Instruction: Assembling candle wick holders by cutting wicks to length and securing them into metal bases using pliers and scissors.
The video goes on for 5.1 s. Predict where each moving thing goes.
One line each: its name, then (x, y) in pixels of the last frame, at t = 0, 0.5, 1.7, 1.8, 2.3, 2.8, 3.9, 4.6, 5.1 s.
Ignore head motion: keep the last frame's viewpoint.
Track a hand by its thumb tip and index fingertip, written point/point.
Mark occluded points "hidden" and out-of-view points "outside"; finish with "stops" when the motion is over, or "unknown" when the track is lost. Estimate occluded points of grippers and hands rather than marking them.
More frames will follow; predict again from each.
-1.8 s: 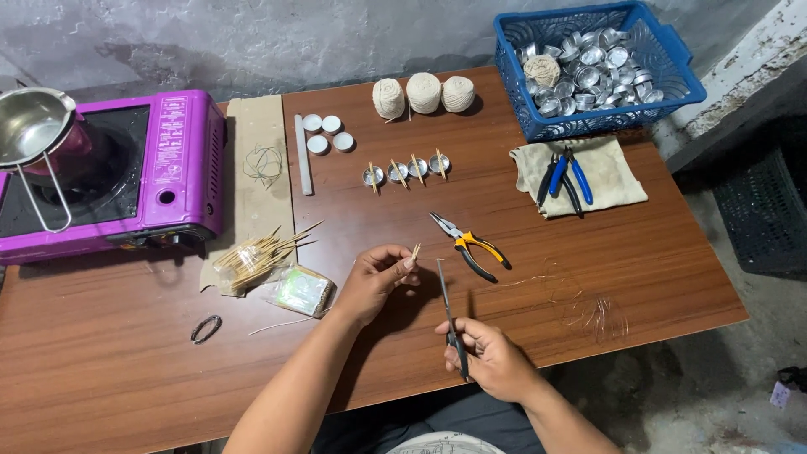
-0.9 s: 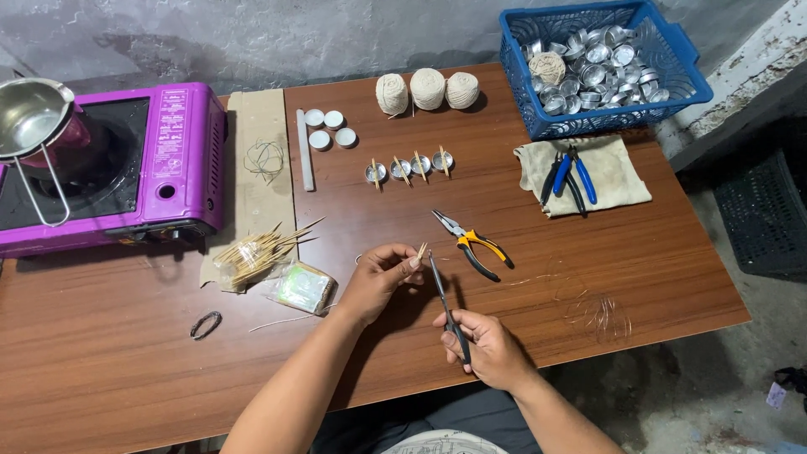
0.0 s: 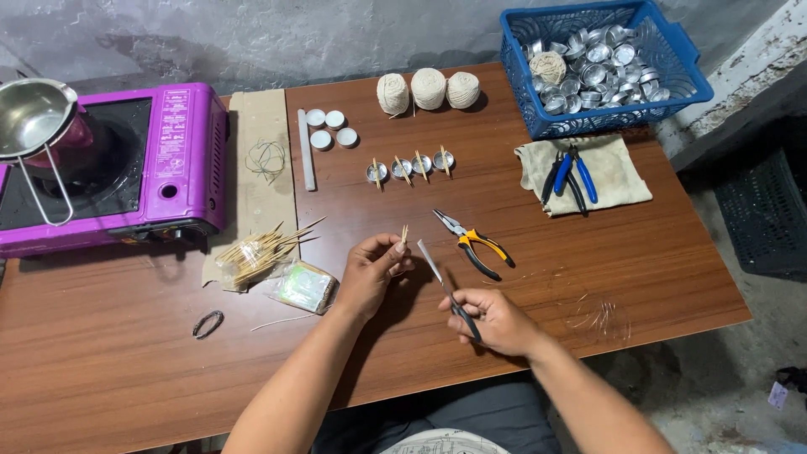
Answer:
black-handled scissors: (449, 294) (572, 229) (625, 277) (624, 263) (624, 278) stops
yellow and black needle-nose pliers: (469, 238) (469, 238) (469, 238) (469, 238) (467, 237) (456, 232) (443, 252) (441, 268) (438, 274)
pair of short wooden sticks tied with string: (403, 240) (401, 242) (403, 243) (404, 244) (395, 237) (393, 238) (389, 239) (391, 250) (392, 259)
left hand: (403, 244)/(402, 243) (402, 247)/(400, 247) (404, 253)/(406, 253) (406, 255)/(409, 254) (397, 244)/(396, 242) (395, 244)/(395, 243) (391, 243)/(390, 242) (396, 256)/(397, 254) (396, 266)/(397, 266)
right hand: (445, 323)/(440, 313) (587, 258)/(554, 239) (635, 296)/(629, 287) (619, 282)/(623, 269) (470, 265)/(482, 239) (458, 256)/(462, 241) (438, 277)/(430, 259) (438, 292)/(426, 278) (437, 299)/(427, 289)

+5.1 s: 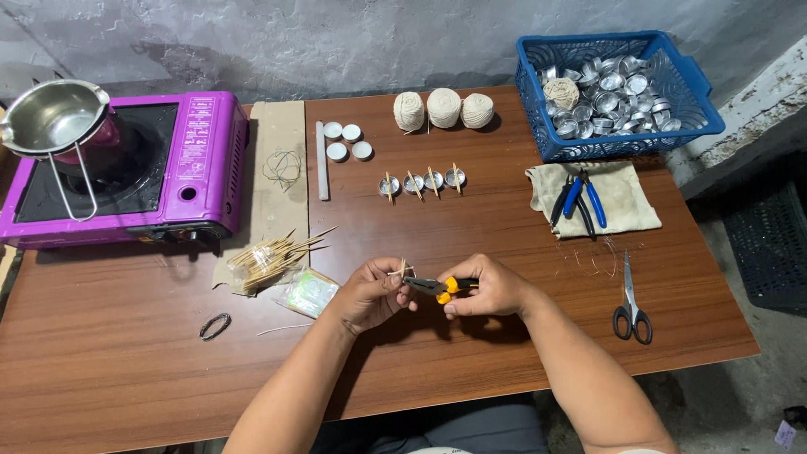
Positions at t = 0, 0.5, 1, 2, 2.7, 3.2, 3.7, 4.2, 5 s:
yellow and black needle-nose pliers: (446, 289) (447, 289) (446, 285) (444, 282) (446, 275) (445, 277) (445, 279) (443, 280) (446, 268)
pair of short wooden sticks tied with string: (401, 271) (404, 274) (403, 265) (403, 263) (406, 254) (407, 253) (405, 258) (404, 263) (410, 246)
left hand: (404, 278)/(406, 278) (408, 282)/(409, 279) (408, 269)/(407, 266) (377, 254)/(402, 249) (387, 252)/(395, 248) (418, 269)/(416, 260) (404, 265)/(414, 257) (346, 244)/(408, 240) (406, 251)/(405, 240)
right hand: (443, 314)/(434, 303) (440, 316)/(429, 298) (439, 313)/(436, 306) (435, 308)/(431, 298) (441, 301)/(433, 290) (438, 302)/(433, 291) (439, 304)/(433, 294) (440, 301)/(434, 292) (441, 290)/(435, 281)

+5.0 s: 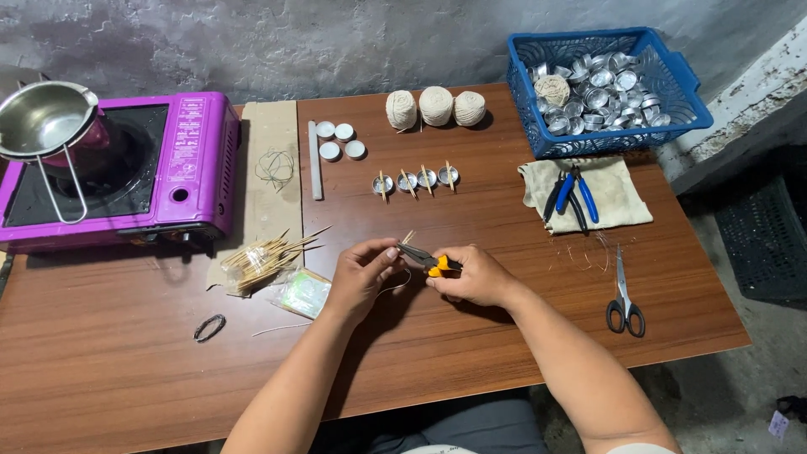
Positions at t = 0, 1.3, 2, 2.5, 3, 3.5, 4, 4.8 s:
pair of short wooden sticks tied with string: (403, 245) (399, 248) (396, 253) (392, 267) (405, 246) (399, 246) (394, 254) (403, 260)
left hand: (399, 249)/(398, 239) (407, 257)/(404, 249) (385, 259)/(397, 250) (376, 259)/(393, 236) (388, 249)/(389, 241) (416, 263)/(414, 253) (354, 245)/(405, 239) (389, 252)/(393, 257)

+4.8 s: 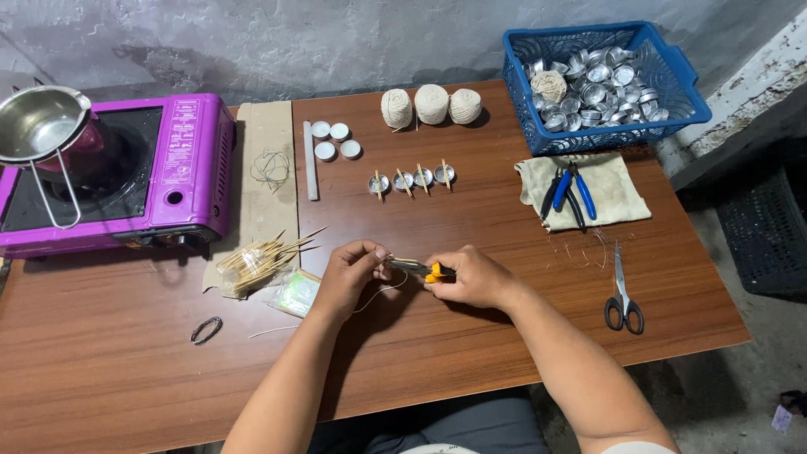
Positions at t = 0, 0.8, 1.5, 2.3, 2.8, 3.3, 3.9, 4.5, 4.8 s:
yellow and black needle-nose pliers: (432, 272) (436, 264) (453, 239) stops
pair of short wooden sticks tied with string: (400, 260) (398, 250) (401, 246) (418, 255) (426, 259) (429, 263) stops
left hand: (385, 252)/(390, 256) (385, 245)/(388, 249) (385, 243)/(389, 244) (400, 251)/(404, 250) (406, 253)/(409, 256) (413, 259)/(417, 262) (414, 268)/(413, 263) (421, 277)/(420, 270) (417, 276)/(421, 271)
right hand: (432, 292)/(425, 280) (429, 275)/(421, 256) (456, 249)/(448, 233) (414, 265)/(403, 254) (419, 265)/(414, 261) (421, 267)/(415, 270) (427, 274)/(424, 275) stops

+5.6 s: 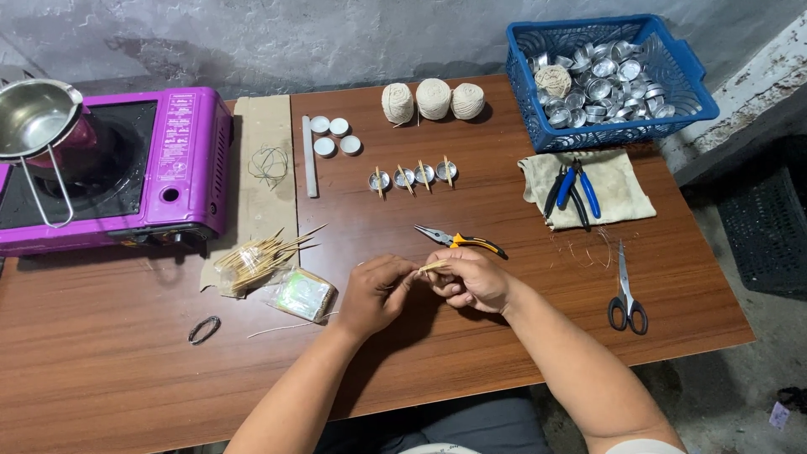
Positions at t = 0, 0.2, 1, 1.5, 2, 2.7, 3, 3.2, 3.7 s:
pair of short wooden sticks tied with string: (431, 266) (423, 253) (424, 256) (423, 257) (421, 261) (419, 250) (422, 252) (422, 252) (416, 249)
right hand: (434, 266)/(435, 275) (435, 266)/(433, 252) (423, 262)/(425, 265) (421, 258)/(423, 264) (423, 258)/(422, 267) (416, 269)/(422, 254) (418, 263)/(421, 251) (422, 255)/(426, 243) (430, 258)/(424, 249)

